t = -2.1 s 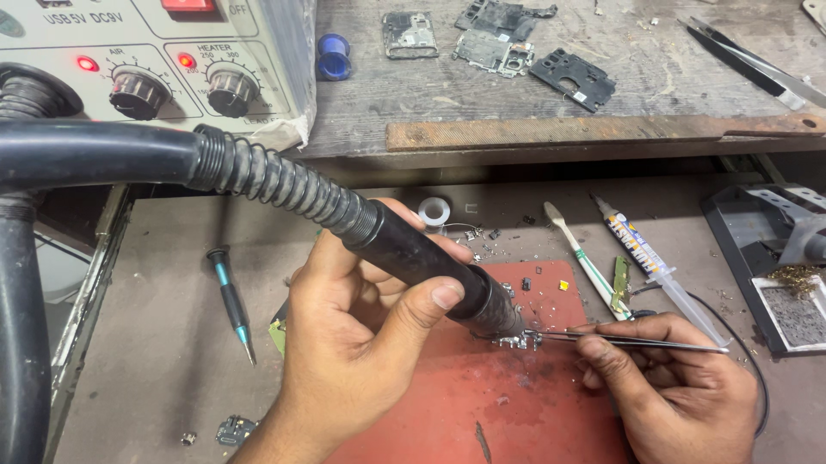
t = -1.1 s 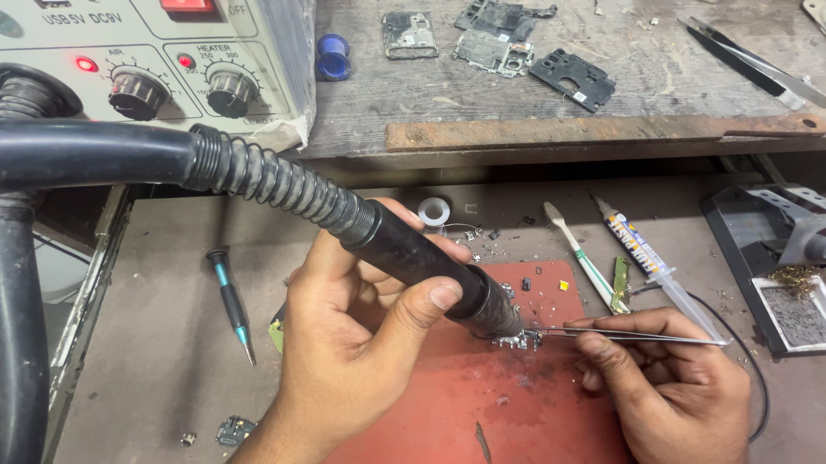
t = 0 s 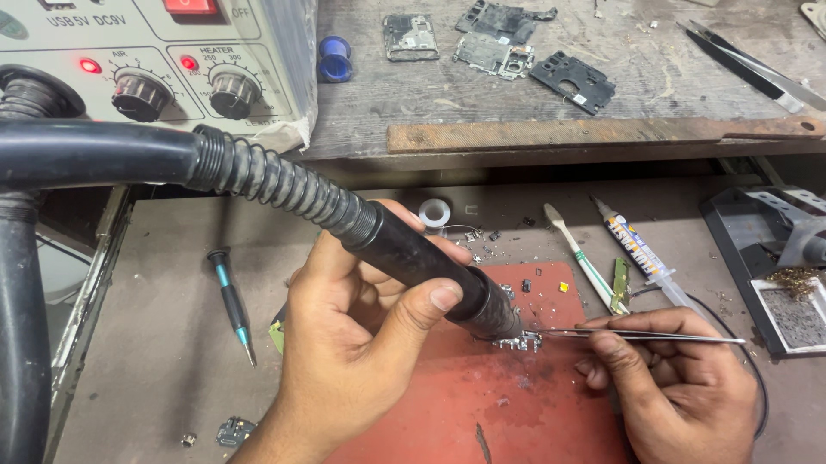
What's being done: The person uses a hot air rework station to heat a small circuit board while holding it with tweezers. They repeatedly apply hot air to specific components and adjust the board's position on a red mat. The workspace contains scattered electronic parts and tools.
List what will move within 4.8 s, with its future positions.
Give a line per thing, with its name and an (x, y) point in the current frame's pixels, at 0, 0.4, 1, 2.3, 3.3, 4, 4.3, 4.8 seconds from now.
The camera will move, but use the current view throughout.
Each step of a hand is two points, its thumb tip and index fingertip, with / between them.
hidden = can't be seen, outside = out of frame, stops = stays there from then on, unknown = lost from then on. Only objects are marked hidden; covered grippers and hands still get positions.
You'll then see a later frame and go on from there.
black hot air gun: (419, 263) (418, 263) (417, 262) (418, 263) (423, 266) (441, 272) (420, 264) (434, 269)
left hand: (448, 288)/(414, 223) (449, 288)/(416, 222) (446, 288)/(416, 222) (447, 286)/(414, 222) (455, 292)/(423, 230) (471, 301)/(438, 236) (454, 290)/(418, 227) (468, 298)/(435, 235)

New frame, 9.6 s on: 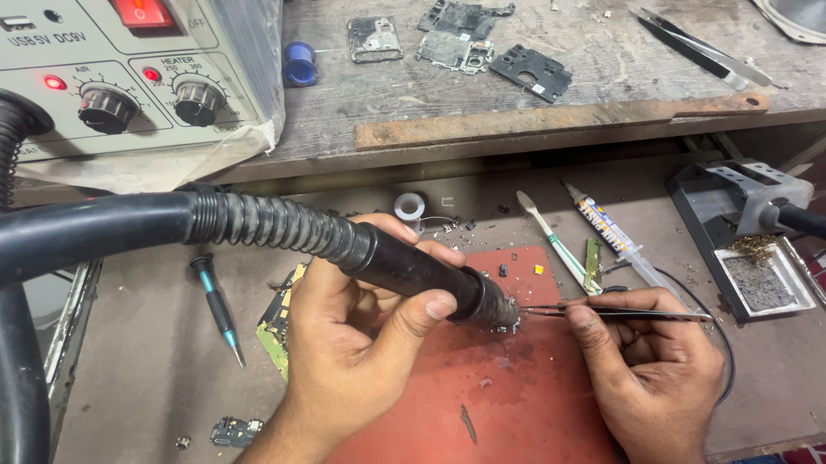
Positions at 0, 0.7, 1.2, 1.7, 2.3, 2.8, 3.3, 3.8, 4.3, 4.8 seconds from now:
black hot air gun: (408, 271) (401, 268) (408, 273) (383, 264) (391, 266) (399, 271) (376, 262) (334, 251) (347, 253) (352, 254)
metal tweezers: (617, 313) (616, 314) (617, 314) (617, 316) (618, 315) (619, 314) (629, 316) (644, 310) (651, 306) (606, 308)
left hand: (441, 299)/(406, 238) (437, 295)/(401, 238) (442, 301)/(407, 238) (421, 290)/(384, 230) (429, 293)/(392, 235) (438, 299)/(399, 242) (416, 287)/(375, 228) (377, 268)/(321, 224) (389, 272)/(333, 225) (394, 274)/(343, 229)
right hand: (580, 311)/(595, 304) (581, 311)/(596, 304) (582, 311)/(597, 304) (581, 312)/(595, 304) (581, 311)/(596, 304) (582, 310)/(596, 306) (591, 306)/(609, 303) (612, 303)/(629, 298) (613, 298)/(634, 287) (577, 308)/(586, 292)

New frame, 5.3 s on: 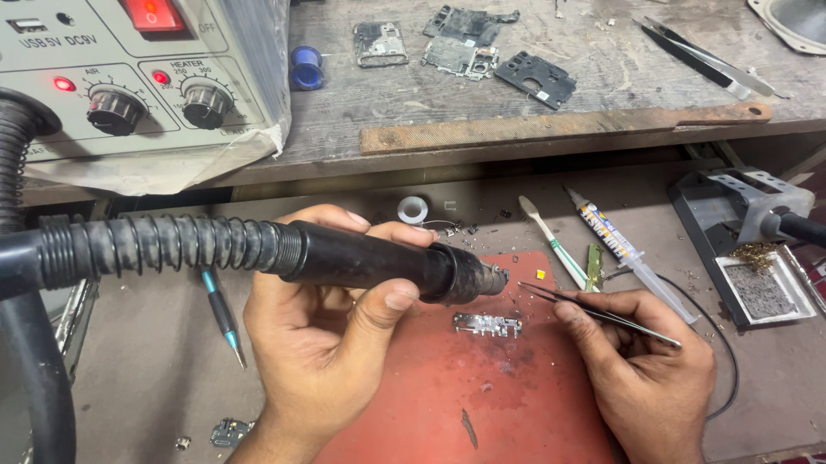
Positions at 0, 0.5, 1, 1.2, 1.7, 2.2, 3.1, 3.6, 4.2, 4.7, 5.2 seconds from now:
black hot air gun: (365, 262) (372, 267) (387, 270) (392, 271) (392, 270) (394, 270) (392, 269) (393, 270) (393, 269) (391, 270) (384, 265)
metal tweezers: (600, 313) (603, 315) (652, 355) (636, 351) (659, 349) (637, 358) (640, 362) (637, 366) (637, 371) (635, 374) (639, 359)
left hand: (408, 282)/(352, 226) (414, 292)/(362, 231) (425, 297)/(377, 238) (431, 296)/(383, 233) (431, 297)/(383, 237) (431, 297)/(387, 233) (430, 296)/(385, 233) (428, 297)/(383, 235) (429, 296)/(385, 233) (428, 298)/(383, 235) (420, 291)/(376, 230)
right hand: (569, 312)/(577, 297) (573, 314)/(580, 299) (608, 351)/(623, 347) (598, 350)/(614, 344) (620, 349)/(637, 347) (607, 363)/(615, 349) (606, 364)/(616, 352) (605, 368)/(613, 358) (601, 374)/(610, 359) (601, 378)/(609, 365) (603, 357)/(608, 347)

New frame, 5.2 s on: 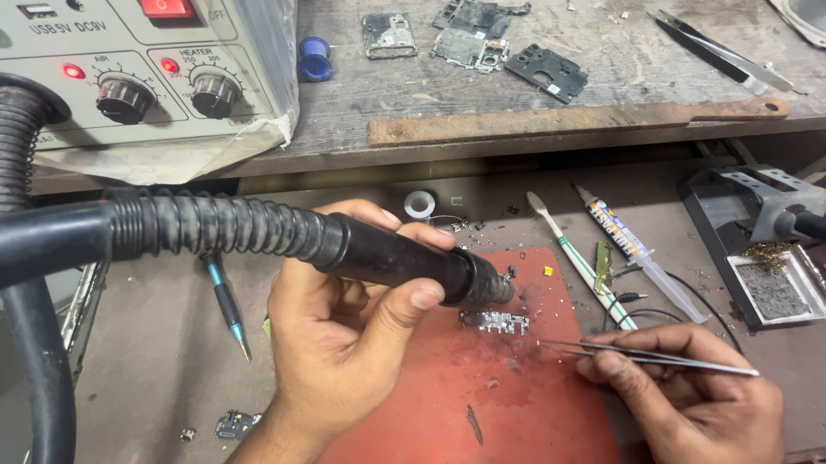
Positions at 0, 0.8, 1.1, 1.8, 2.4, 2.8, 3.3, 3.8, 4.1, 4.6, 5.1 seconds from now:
black hot air gun: (392, 259) (357, 252) (364, 255) (371, 256) stops
metal tweezers: (648, 357) (604, 314) (598, 313) (588, 293) (594, 283) (599, 321) (575, 347) (576, 346) (577, 345) (594, 346) (593, 339)
left hand: (429, 286)/(385, 223) (394, 276)/(348, 214) (403, 279)/(357, 221) (410, 280)/(368, 225) (412, 280)/(367, 223) (412, 282)/(366, 222) (408, 288)/(367, 224) (413, 284)/(370, 225) (414, 283)/(372, 223) (410, 286)/(372, 223) (412, 280)/(369, 215)
right hand: (611, 355)/(615, 345) (573, 322)/(578, 308) (568, 323)/(573, 307) (561, 304)/(559, 292) (570, 293)/(572, 283) (567, 321)/(578, 314) (537, 335)/(561, 328) (541, 335)/(559, 329) (543, 337)/(559, 325) (552, 339)/(582, 328) (554, 340)/(584, 321)

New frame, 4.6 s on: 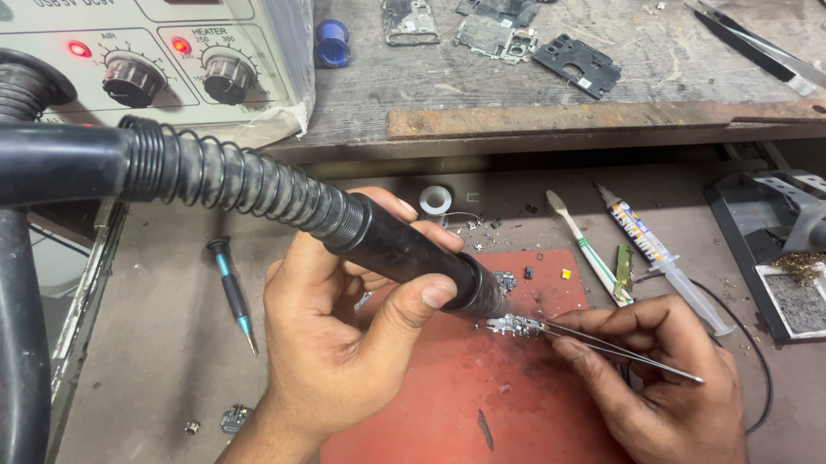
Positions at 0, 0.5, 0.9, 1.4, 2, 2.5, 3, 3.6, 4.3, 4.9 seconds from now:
metal tweezers: (619, 352) (618, 345) (621, 341) (614, 311) (622, 292) (609, 304) (605, 305) (605, 304) (601, 306) (629, 311)
right hand: (575, 343)/(608, 333) (576, 344)/(610, 325) (580, 343)/(617, 316) (593, 323)/(621, 298) (603, 304)/(612, 283) (590, 314)/(594, 302) (582, 312)/(589, 300) (584, 317)/(590, 298) (579, 320)/(590, 303) (599, 312)/(605, 295)

